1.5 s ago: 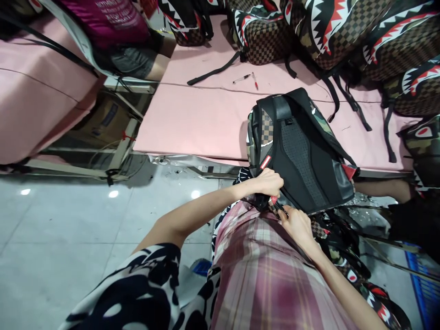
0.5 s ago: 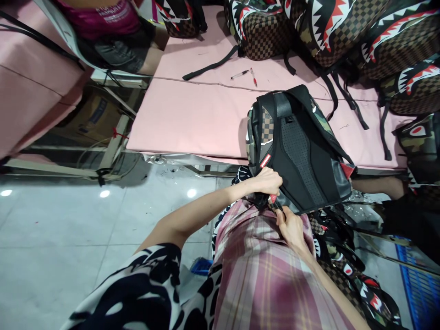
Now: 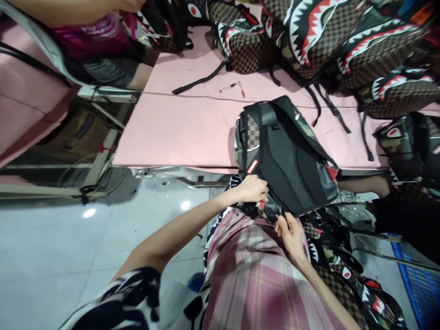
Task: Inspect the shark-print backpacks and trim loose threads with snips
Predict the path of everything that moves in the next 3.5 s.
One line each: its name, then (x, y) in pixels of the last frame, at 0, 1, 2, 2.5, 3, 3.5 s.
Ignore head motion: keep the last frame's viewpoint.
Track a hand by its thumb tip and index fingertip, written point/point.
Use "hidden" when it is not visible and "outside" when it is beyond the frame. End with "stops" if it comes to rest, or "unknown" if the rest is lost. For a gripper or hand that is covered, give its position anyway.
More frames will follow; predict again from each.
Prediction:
shark-print checkered backpack: (285, 158) (268, 168) hidden hidden (191, 64) (191, 64)
shark-print checkered backpack: (318, 33) (318, 33) (318, 33) (318, 33) (318, 33) (320, 16)
black thread snips: (281, 216) (327, 178) (285, 179) (304, 149) (324, 147) (321, 151)
left hand: (263, 200)/(258, 199) (240, 209)/(237, 215) unknown
right hand: (279, 218)/(276, 226) (321, 178)/(322, 186) (281, 181)/(278, 182) (302, 149)/(301, 147) (328, 148)/(328, 145) (326, 150)/(325, 149)

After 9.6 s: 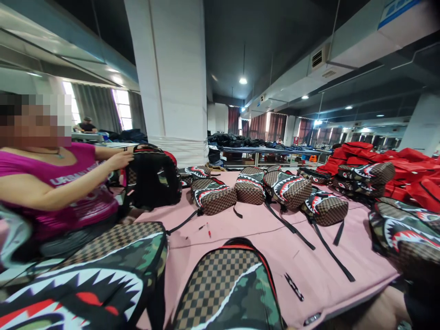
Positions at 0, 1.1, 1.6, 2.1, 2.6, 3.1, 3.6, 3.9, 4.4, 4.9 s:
shark-print checkered backpack: (228, 298) hidden outside outside outside outside outside outside outside outside
black thread snips: (294, 287) hidden outside (276, 282) (287, 274) outside outside outside (244, 323) (254, 323)

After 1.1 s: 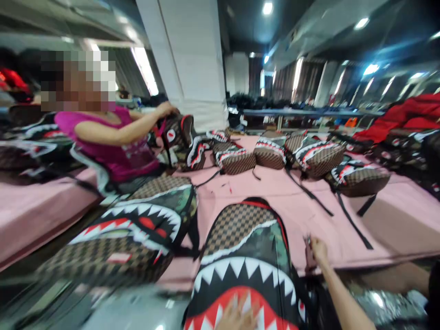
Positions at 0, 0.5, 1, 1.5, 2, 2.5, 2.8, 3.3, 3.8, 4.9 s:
shark-print checkered backpack: hidden (245, 294) (241, 299) (237, 320) (247, 301) (243, 304) (247, 313) (248, 316) (253, 319) (246, 286)
black thread snips: hidden (327, 286) (289, 238) (302, 236) outside outside (332, 324) (257, 260) (265, 261) hidden

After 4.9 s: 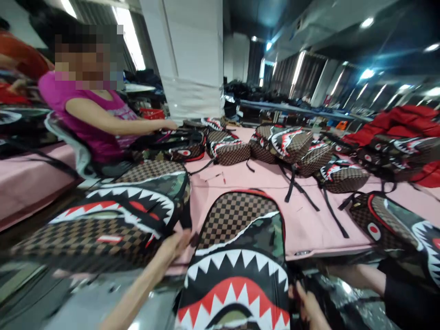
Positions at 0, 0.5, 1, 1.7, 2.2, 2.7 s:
shark-print checkered backpack: (237, 270) (257, 235) (253, 239) (254, 231) (254, 226) (257, 225)
right hand: (298, 269)/(294, 283) (301, 233)/(301, 245) (279, 238)/(285, 235) (286, 238)/(289, 228) (293, 231)/(292, 222) (314, 228)/(313, 233)

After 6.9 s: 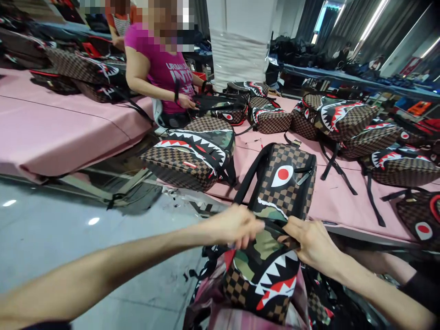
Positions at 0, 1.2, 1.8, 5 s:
shark-print checkered backpack: (274, 229) (310, 210) (299, 213) hidden
left hand: (265, 217)/(255, 235) (284, 255)/(282, 264) (280, 247)/(267, 249) unknown
right hand: (283, 236)/(290, 244) (300, 270)/(291, 270) (295, 271)/(295, 284) unknown

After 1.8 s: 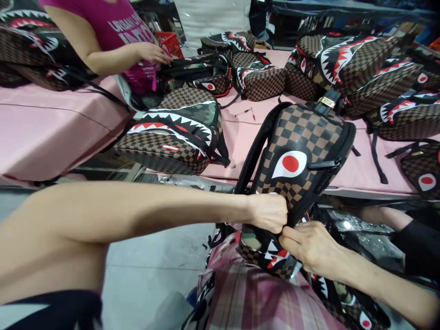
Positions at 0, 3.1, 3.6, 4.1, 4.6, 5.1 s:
shark-print checkered backpack: (296, 183) hidden (267, 194) (267, 190) (276, 186) (288, 202)

